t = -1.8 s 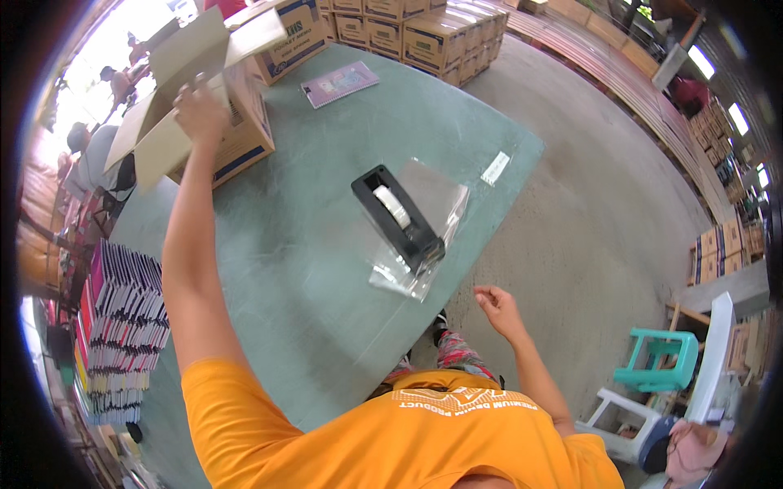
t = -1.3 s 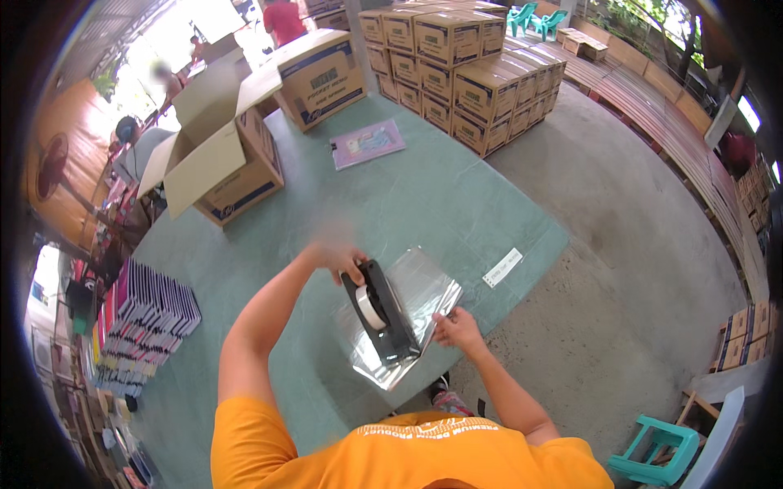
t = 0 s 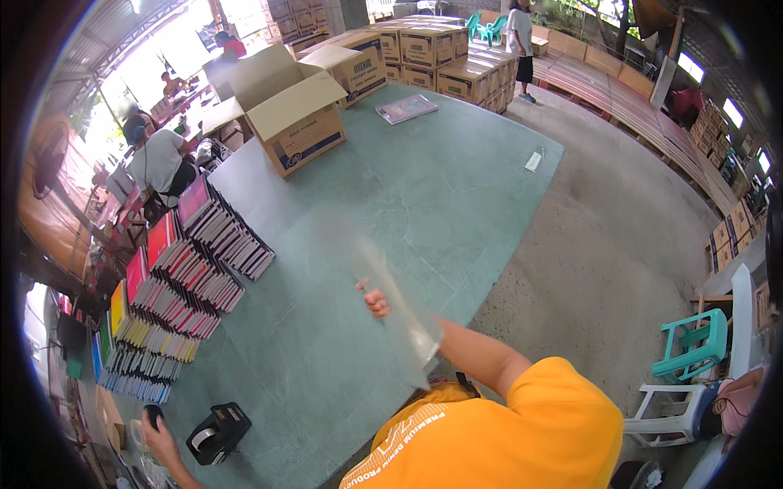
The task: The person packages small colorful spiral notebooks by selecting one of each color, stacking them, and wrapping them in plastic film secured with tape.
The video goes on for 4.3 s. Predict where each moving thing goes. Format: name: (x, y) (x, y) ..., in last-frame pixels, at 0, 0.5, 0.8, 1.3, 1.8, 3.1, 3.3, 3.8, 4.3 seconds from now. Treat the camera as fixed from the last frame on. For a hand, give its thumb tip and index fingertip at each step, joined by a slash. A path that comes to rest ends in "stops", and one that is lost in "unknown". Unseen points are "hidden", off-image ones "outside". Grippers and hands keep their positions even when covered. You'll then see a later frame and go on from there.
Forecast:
black tape dispenser: (219, 433) (219, 433) (219, 433) (219, 433) (219, 433) (219, 433) (219, 433) (226, 425) (225, 407)
clear plastic film sheets: (394, 306) (339, 324) (343, 336) (320, 374) (323, 372) (387, 260) (323, 292) (330, 381) (330, 372)
left hand: (163, 415)/(150, 408) (354, 344)/(330, 327) (341, 325)/(317, 319) (280, 395)/(279, 396) (266, 400)/(273, 405) (308, 418)/(304, 410) (286, 450)/(281, 443) (202, 446)/(212, 446) (191, 386)/(192, 378)
right hand: (374, 283)/(363, 286) (353, 286)/(340, 292) (332, 312)/(326, 319) (321, 310)/(325, 314) (344, 334)/(343, 331) (402, 294)/(382, 276) (317, 254)/(307, 238) (323, 335)/(327, 314) (330, 328)/(338, 301)

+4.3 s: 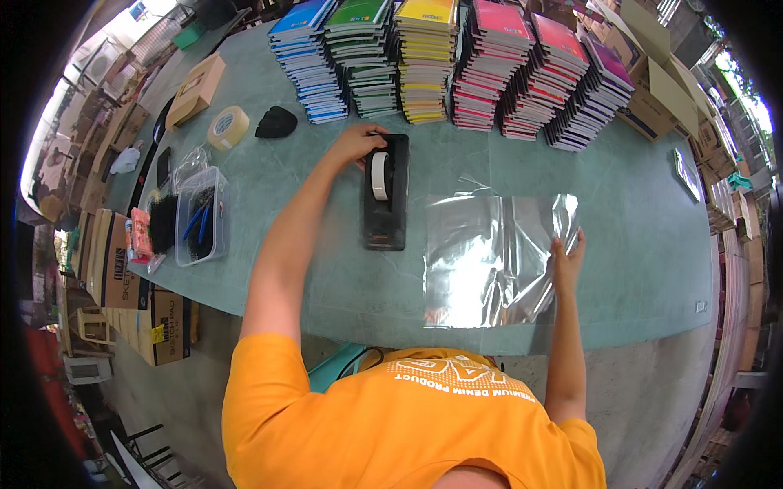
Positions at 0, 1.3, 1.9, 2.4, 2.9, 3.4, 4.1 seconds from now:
blue spiral notebook: (300, 16) (300, 16) (300, 16) (300, 16) (303, 17) (377, 97) (415, 127)
green spiral notebook: (358, 11) (358, 11) (358, 11) (358, 11) (358, 11) (363, 10) (445, 131)
left hand: (382, 143)/(383, 136) (366, 169)/(346, 162) (306, 172)/(303, 162) (267, 35)/(285, 52) (304, 35)/(296, 19) (380, 46)/(367, 24) (363, 30)/(360, 17)
right hand: (554, 240)/(573, 230) (453, 200)/(455, 179) (396, 155)/(405, 141) (442, 163)/(442, 151) (426, 159)/(426, 152) (382, 98)/(378, 97) (461, 132)/(440, 128)

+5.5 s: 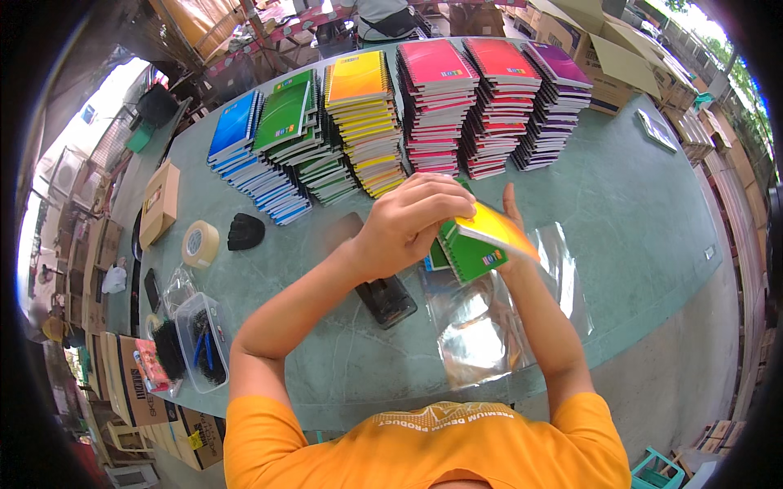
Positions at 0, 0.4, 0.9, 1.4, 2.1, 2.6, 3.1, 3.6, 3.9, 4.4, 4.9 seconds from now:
blue spiral notebook: (434, 254) (427, 219) (433, 213) (475, 215) (543, 258) (553, 246) (562, 235) hidden hidden hidden hidden
green spiral notebook: (443, 251) (439, 214) (443, 207) hidden hidden hidden hidden hidden hidden hidden hidden
green spiral notebook: (472, 248) (460, 206) (465, 208) (485, 222) (542, 273) (552, 248) (561, 225) (574, 233) (583, 239) (571, 221) hidden
yellow spiral notebook: (495, 229) (470, 245) (456, 270) (489, 286) hidden hidden hidden hidden hidden hidden hidden
yellow spiral notebook: (357, 77) (348, 76) (482, 252) (526, 282) (571, 324) (575, 300) (591, 267) (603, 236) (624, 251) (610, 262) hidden
pink spiral notebook: (434, 62) (434, 62) (432, 60) (527, 248) (576, 275) (585, 259) (596, 222) (601, 186) (619, 202) (603, 206) hidden
pink spiral notebook: hidden hidden hidden (428, 63) (581, 333) (584, 303) (583, 284) (590, 248) (612, 266) (603, 275) hidden
red spiral notebook: (500, 59) (500, 59) (500, 59) (500, 59) (512, 61) (567, 60) (607, 262) (611, 231) (632, 255) (621, 265) hidden
purple spiral notebook: (559, 64) (559, 64) (559, 64) (559, 64) (559, 64) (559, 64) (562, 67) (645, 181) (618, 231) (600, 242) hidden
purple spiral notebook: hidden hidden hidden hidden hidden hidden hidden (587, 72) (587, 72) (646, 138) (574, 263)
left hand: (444, 226)/(467, 212) (369, 88)/(372, 71) (431, 87)/(447, 77) (433, 83)/(437, 65) (521, 92)/(508, 61) (545, 65)/(547, 57) (575, 90)/(578, 72) (628, 183)/(638, 171) (596, 182)/(614, 184) (608, 142)/(624, 130) (559, 299)/(558, 257)
right hand: (509, 185)/(458, 192) (478, 219)/(455, 216) (492, 208)/(464, 213) (539, 233)/(515, 227) (582, 282)/(559, 283) (585, 275)/(567, 272) (602, 236)/(578, 235) (608, 192)/(585, 194) (622, 210)/(590, 211) (615, 206)/(584, 213) (561, 238)/(542, 224)

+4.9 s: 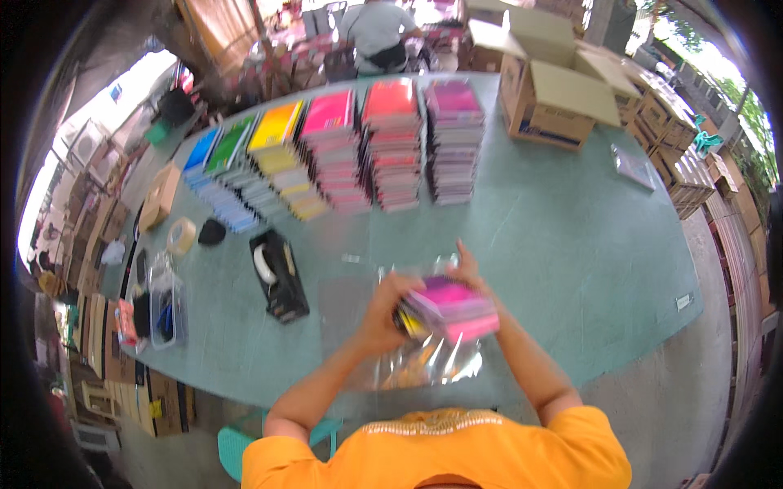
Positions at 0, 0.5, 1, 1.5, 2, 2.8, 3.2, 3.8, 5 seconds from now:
blue spiral notebook: hidden (370, 336) (382, 343) (411, 361) (389, 322) stops
purple spiral notebook: (448, 296) (369, 295) (383, 307) (410, 328) hidden hidden hidden hidden hidden
left hand: (426, 328)/(417, 286) (377, 352)/(345, 295) (387, 366)/(367, 306) (397, 364)/(389, 327) (395, 356)/(398, 335) (393, 327)/(379, 313) (414, 372)/(411, 368) (454, 364)/(451, 361) (397, 306)/(384, 282)
right hand: (444, 271)/(443, 257) (385, 357)/(396, 287) (381, 354)/(397, 303) (411, 358)/(418, 323) (397, 327)/(419, 326) (403, 331)/(431, 325) (457, 336)/(461, 321) (469, 340)/(469, 353) (392, 347)/(402, 342)

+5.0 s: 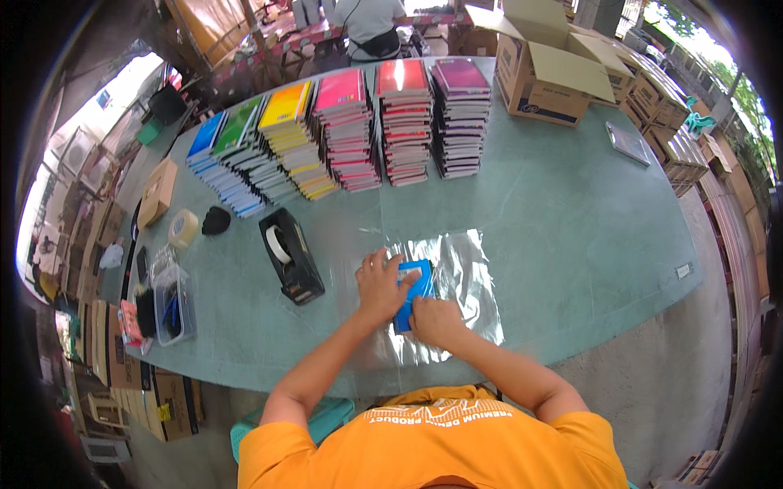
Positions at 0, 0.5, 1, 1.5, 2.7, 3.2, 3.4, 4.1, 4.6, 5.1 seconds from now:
left hand: (415, 277)/(401, 254) (415, 241)/(423, 229) (405, 259)/(408, 258) (365, 290)/(366, 288) (408, 319)/(396, 321) (421, 316)/(411, 314) (425, 314)/(414, 315) (290, 271)/(293, 277) (302, 292)/(303, 293) (435, 283)/(422, 282)
right hand: (412, 319)/(422, 313) (410, 329)/(417, 317) (409, 321)/(406, 298) (410, 325)/(404, 288) (406, 280)/(396, 255) (384, 236)/(377, 221) (436, 281)/(411, 267) (439, 297)/(437, 286) (438, 300)/(433, 257) (434, 304)/(431, 256)

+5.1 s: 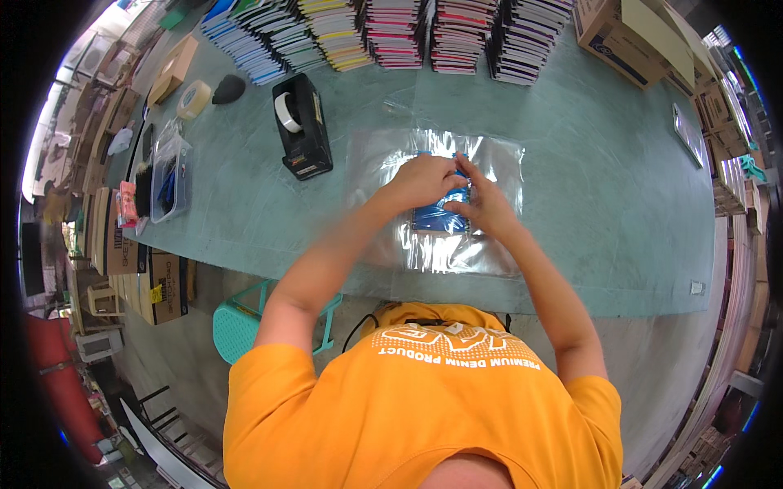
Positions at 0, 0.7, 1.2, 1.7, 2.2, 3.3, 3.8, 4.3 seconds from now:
blue spiral notebook: (440, 196) (447, 196) (446, 195) (445, 193) (446, 181) (433, 201) (436, 203) (450, 200)
left hand: (457, 186)/(442, 181) (440, 218)/(420, 151) (416, 222)/(441, 191) (422, 216)/(439, 194) (438, 183)/(430, 162) (401, 193)/(399, 173) (294, 126)/(295, 141) (311, 166)/(310, 172)
right hand: (450, 209)/(459, 155) (461, 212)/(482, 158) (469, 222)/(468, 199) (463, 221)/(458, 198) (462, 181)/(466, 148) (451, 224)/(438, 200) (467, 215)/(446, 197) (467, 215)/(447, 193)

